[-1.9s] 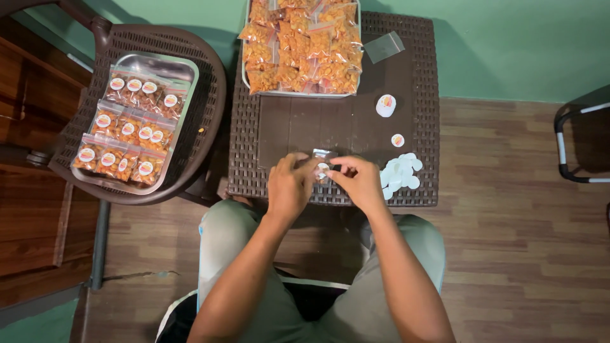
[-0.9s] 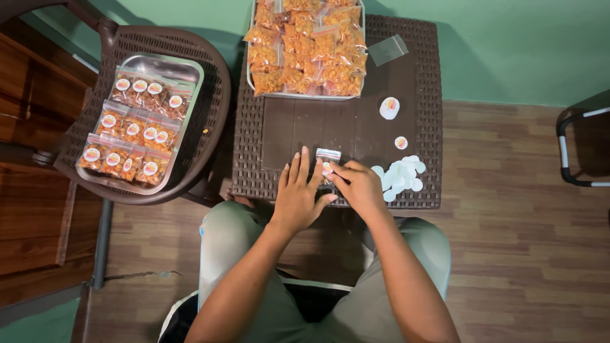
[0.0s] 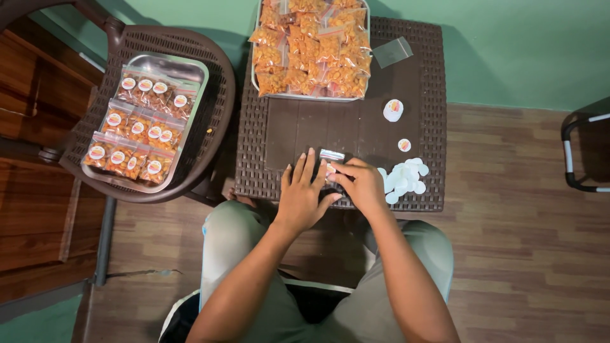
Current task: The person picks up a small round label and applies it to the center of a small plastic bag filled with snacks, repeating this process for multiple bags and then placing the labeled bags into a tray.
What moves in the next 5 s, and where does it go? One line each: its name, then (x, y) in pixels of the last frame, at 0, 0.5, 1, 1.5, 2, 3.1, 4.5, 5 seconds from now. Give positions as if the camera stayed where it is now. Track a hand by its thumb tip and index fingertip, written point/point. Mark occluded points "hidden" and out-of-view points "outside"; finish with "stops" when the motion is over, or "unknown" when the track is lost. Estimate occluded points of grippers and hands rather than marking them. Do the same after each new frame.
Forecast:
small zip bag of brown snacks with round label: (331, 170) (330, 168) (329, 168) (308, 166) (213, 123) (171, 106) hidden (181, 93)
small zip bag of brown snacks: hidden hidden outside outside outside outside outside (331, 2)
left hand: (339, 197)/(325, 163) (339, 193)/(320, 160) (330, 186)/(321, 164) (308, 186)/(293, 157) (203, 135)/(189, 131) (168, 106)/(160, 100) outside outside
right hand: (332, 176)/(330, 164) (330, 175)/(339, 151) (337, 164)/(339, 160) (323, 160)/(322, 152) (220, 113)/(219, 103) (171, 100)/(171, 85) (353, 2)/outside (343, 2)/(339, 2)

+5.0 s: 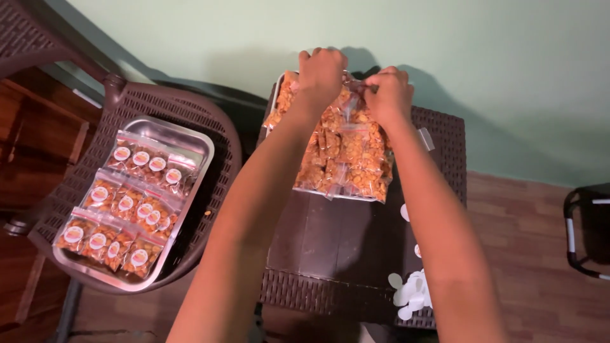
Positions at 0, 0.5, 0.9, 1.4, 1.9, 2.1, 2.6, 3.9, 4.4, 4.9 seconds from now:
small zip bag of brown snacks: (355, 86) (394, 94) (352, 264) (342, 271) (346, 254) (342, 260) (357, 269) (359, 288) (367, 314) (367, 314)
left hand: (321, 78)/(336, 80) (384, 88)/(382, 75) (359, 269)/(351, 248) (338, 262)/(339, 251) (348, 257)/(341, 243) (346, 258)/(342, 249) (353, 264)/(346, 254) (332, 265)/(333, 248) (335, 247)/(333, 236) (340, 249)/(339, 239)
right hand: (368, 88)/(363, 87) (411, 92)/(409, 88) (361, 257)/(360, 251) (359, 251)/(360, 234) (348, 253)/(351, 238) (350, 252)/(349, 241) (358, 248)/(353, 246) (341, 269)/(344, 248) (418, 255)/(431, 244) (410, 248)/(416, 245)

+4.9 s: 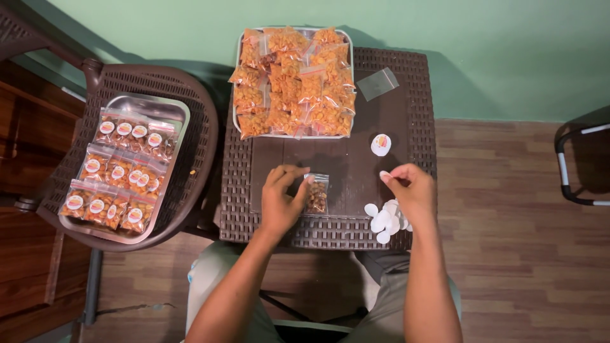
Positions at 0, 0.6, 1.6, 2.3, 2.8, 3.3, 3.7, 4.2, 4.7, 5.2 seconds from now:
small round sticker label: (385, 176) (331, 187) stops
left hand: (312, 179)/(310, 171) (329, 188)/(328, 182) (328, 185)/(329, 177) (326, 182)/(335, 175) (329, 185)/(334, 176) (325, 183)/(326, 174) (326, 184)/(325, 175) (329, 185)/(328, 178) stops
right hand: (384, 179)/(390, 176) (333, 185)/(330, 179) (335, 189)/(333, 182) (328, 190)/(331, 176) (335, 184)/(340, 178) (338, 189)/(334, 182) (337, 190)/(334, 183) (332, 194)/(333, 183) (331, 195)/(332, 187) (333, 195)/(333, 188)

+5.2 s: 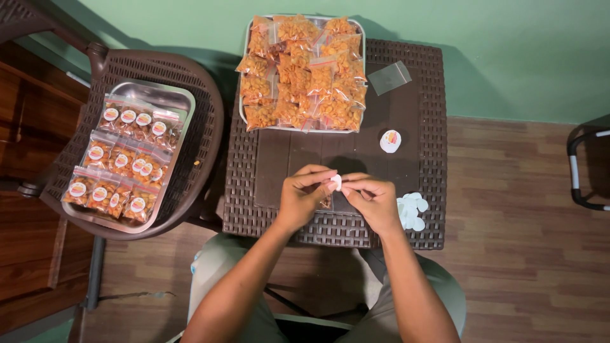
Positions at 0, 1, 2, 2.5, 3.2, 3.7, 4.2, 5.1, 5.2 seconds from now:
left hand: (338, 185)/(336, 172) (340, 187)/(338, 175) (338, 187)/(336, 172) (338, 186)/(336, 172) (338, 186)/(337, 172) (338, 187)/(338, 174) (341, 190)/(341, 173) (338, 188)/(342, 185) (338, 187)/(341, 185)

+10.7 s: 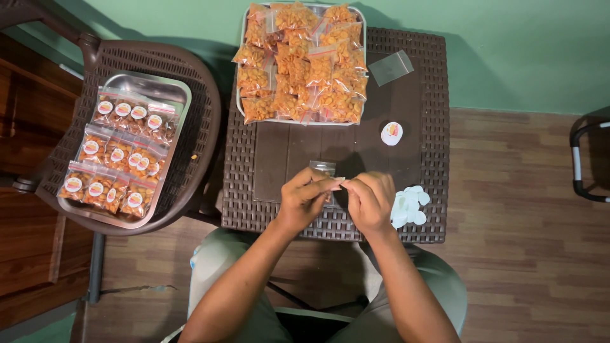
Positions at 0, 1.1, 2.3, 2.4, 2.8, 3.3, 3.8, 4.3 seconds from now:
left hand: (333, 183)/(341, 182) (341, 184)/(340, 180) (339, 181)/(336, 183) (338, 180)/(335, 183) (333, 176)/(331, 179) (343, 192)/(342, 171) (340, 180)/(338, 169) (340, 178)/(341, 169)
right hand: (349, 180)/(346, 183) (343, 180)/(345, 184) (341, 181)/(344, 183) (342, 179)/(346, 182) (348, 176)/(350, 181) (349, 176)/(351, 179) (340, 178)/(339, 165) (345, 173)/(344, 169)

